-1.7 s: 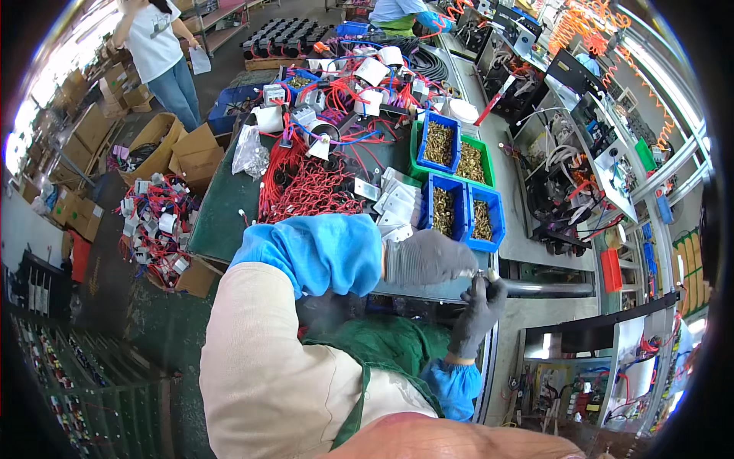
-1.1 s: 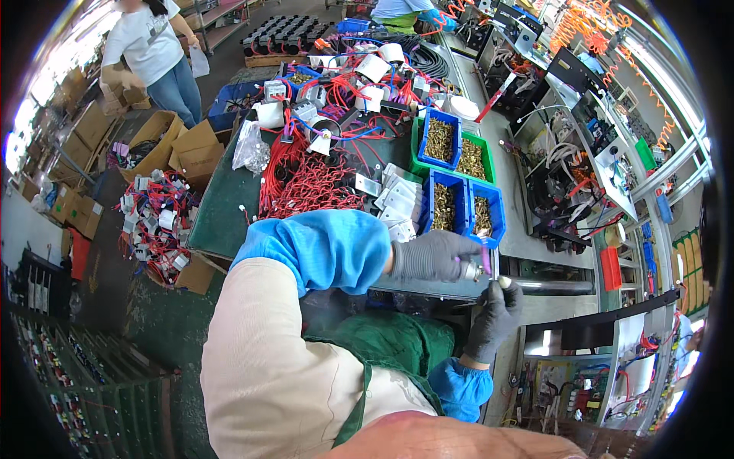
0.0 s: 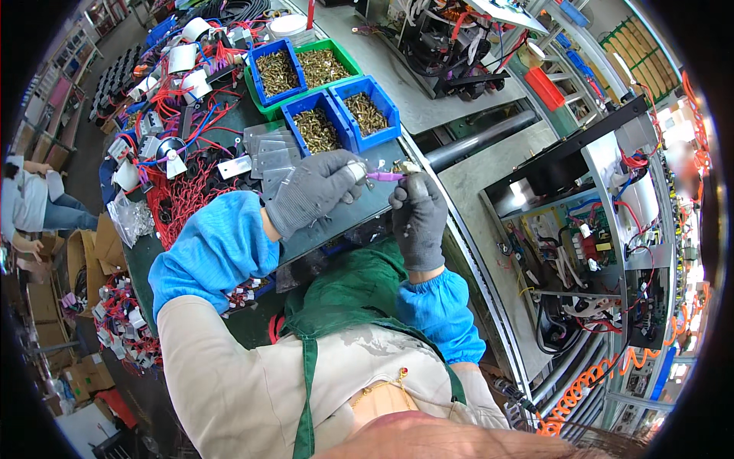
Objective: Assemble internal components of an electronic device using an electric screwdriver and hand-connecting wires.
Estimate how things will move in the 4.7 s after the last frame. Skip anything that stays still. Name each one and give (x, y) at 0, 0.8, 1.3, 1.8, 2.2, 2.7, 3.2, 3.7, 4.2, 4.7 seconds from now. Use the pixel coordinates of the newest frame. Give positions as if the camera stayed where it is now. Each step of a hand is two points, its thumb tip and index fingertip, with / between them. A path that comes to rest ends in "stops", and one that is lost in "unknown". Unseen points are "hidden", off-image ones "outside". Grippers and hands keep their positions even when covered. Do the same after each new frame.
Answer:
purple-sleeved component with ring terminals: (384, 176) (378, 193) (380, 191) (385, 190) (382, 191) (382, 190) (436, 229) (446, 252) (457, 231) (440, 221)
blue bin of brass screws: (276, 71) (275, 73) (298, 58) (317, 53) stops
left hand: (359, 170)/(365, 172) (266, 85)/(266, 82) (283, 61)/(285, 65) (302, 60)/(294, 55) (305, 84)/(297, 75) (297, 87)/(293, 84) (242, 54)/(254, 57) (238, 52)/(254, 62) (284, 82)/(280, 79) (270, 85)/(267, 77)
right hand: (412, 176)/(402, 176) (395, 188)/(392, 192) (393, 187)/(390, 188) (400, 185)/(396, 187) (397, 184)/(394, 187) (398, 185)/(394, 189) (452, 230)/(444, 232) (460, 253)/(452, 256) (471, 232)/(464, 235) (458, 219)/(450, 223)

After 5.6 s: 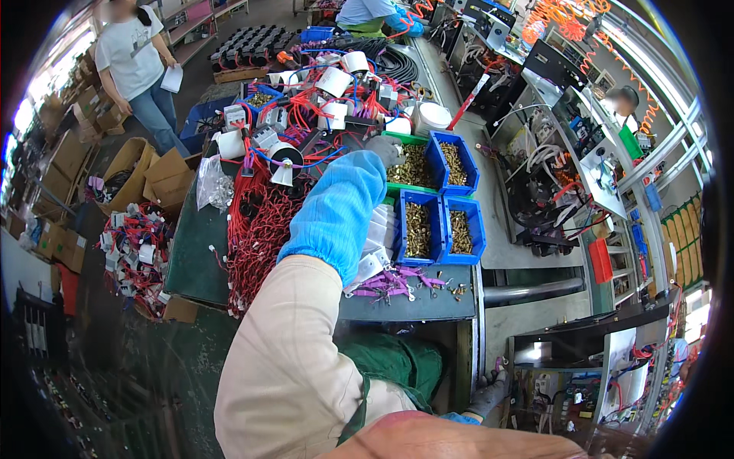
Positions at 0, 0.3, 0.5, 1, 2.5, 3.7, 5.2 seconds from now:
left hand: (390, 151)/(385, 145) (393, 154)/(391, 144) (389, 158)/(383, 143) (389, 172)/(383, 153) (385, 155)/(380, 141) unknown

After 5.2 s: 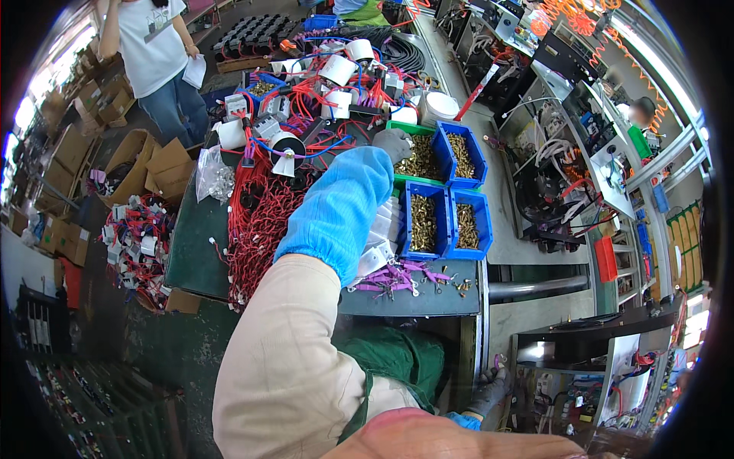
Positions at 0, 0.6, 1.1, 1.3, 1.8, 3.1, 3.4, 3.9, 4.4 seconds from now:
left hand: (410, 155)/(409, 143) (410, 151)/(407, 140) (410, 152)/(408, 140) (409, 153)/(407, 141) (410, 152)/(407, 141) (376, 135)/(379, 131) (415, 165)/(418, 149) (404, 146)/(405, 142) (403, 139)/(408, 133)

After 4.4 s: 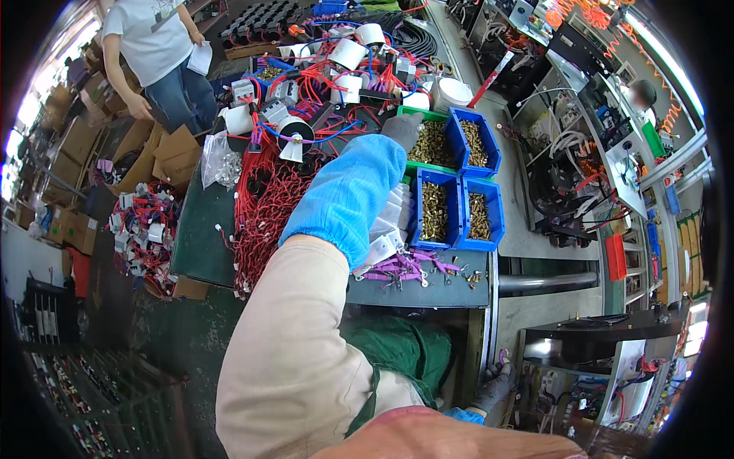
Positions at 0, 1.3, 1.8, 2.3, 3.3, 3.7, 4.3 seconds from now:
purple-sleeved component with ring terminals: (502, 357) (473, 414) (456, 429) (458, 429) (447, 408) (448, 410) (458, 407)
left hand: (413, 126)/(418, 120) (419, 139)/(416, 126) (379, 94)/(387, 91) (413, 102)/(437, 123) (497, 350)/(505, 353) (500, 359)/(511, 352) (519, 324)/(519, 330)
right hand: (511, 363)/(504, 364) (482, 422)/(475, 415) (461, 440)/(457, 433) (464, 439)/(459, 433) (455, 418)/(450, 412) (456, 419)/(450, 414) (464, 416)/(458, 411)

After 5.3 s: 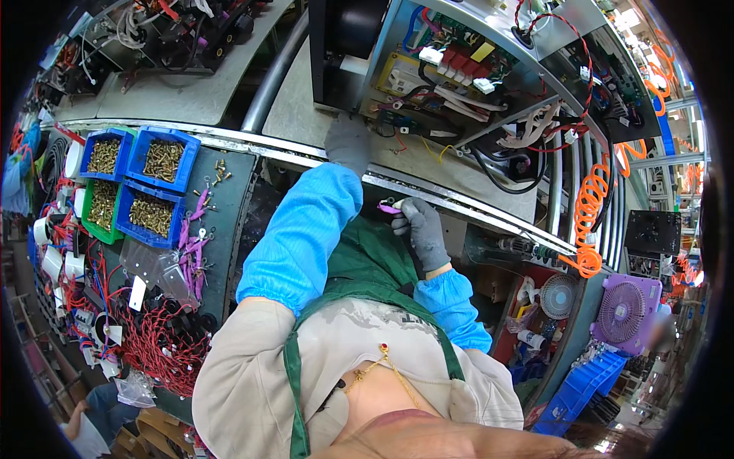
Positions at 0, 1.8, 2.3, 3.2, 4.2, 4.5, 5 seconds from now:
purple-sleeved component with ring terminals: (389, 209) (364, 208) (354, 190) (383, 149) stops
left hand: (364, 131)/(356, 126) (95, 200)/(85, 195) (162, 198)/(151, 197) (123, 188)/(136, 177) (353, 144)/(366, 130) (345, 128)/(342, 110) (390, 189)/(388, 154)
right hand: (406, 203)/(398, 207) (382, 197)/(377, 201) (375, 182)/(368, 185) (427, 169)/(424, 166) (424, 178)/(424, 171) (421, 176)/(421, 169) (377, 185)/(384, 176)

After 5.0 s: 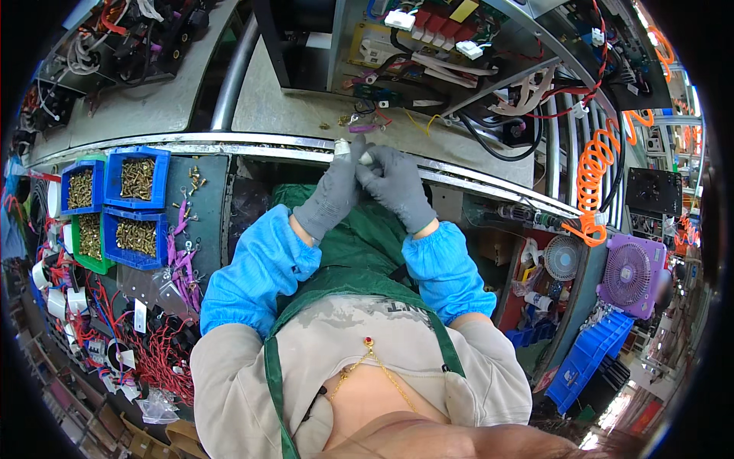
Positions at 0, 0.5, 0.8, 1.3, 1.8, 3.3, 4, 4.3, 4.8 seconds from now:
purple-sleeved component with ring terminals: (361, 127) (361, 127) (361, 127) (361, 127) (375, 144) hidden hidden hidden hidden
left hand: (375, 171)/(368, 134) (362, 149)/(366, 147) (369, 146)/(367, 140) (349, 146)/(352, 146) (365, 140)/(367, 136) (368, 180)/(363, 174) (358, 162)/(351, 157) (361, 162)/(359, 149) (363, 145)/(364, 137)
right hand: (361, 168)/(368, 157) (387, 136)/(386, 125) (409, 146)/(409, 138) (377, 137)/(374, 130) (387, 151)/(390, 136) (375, 177)/(373, 164) (385, 136)/(382, 125) (403, 137)/(399, 131) (376, 140)/(380, 123)

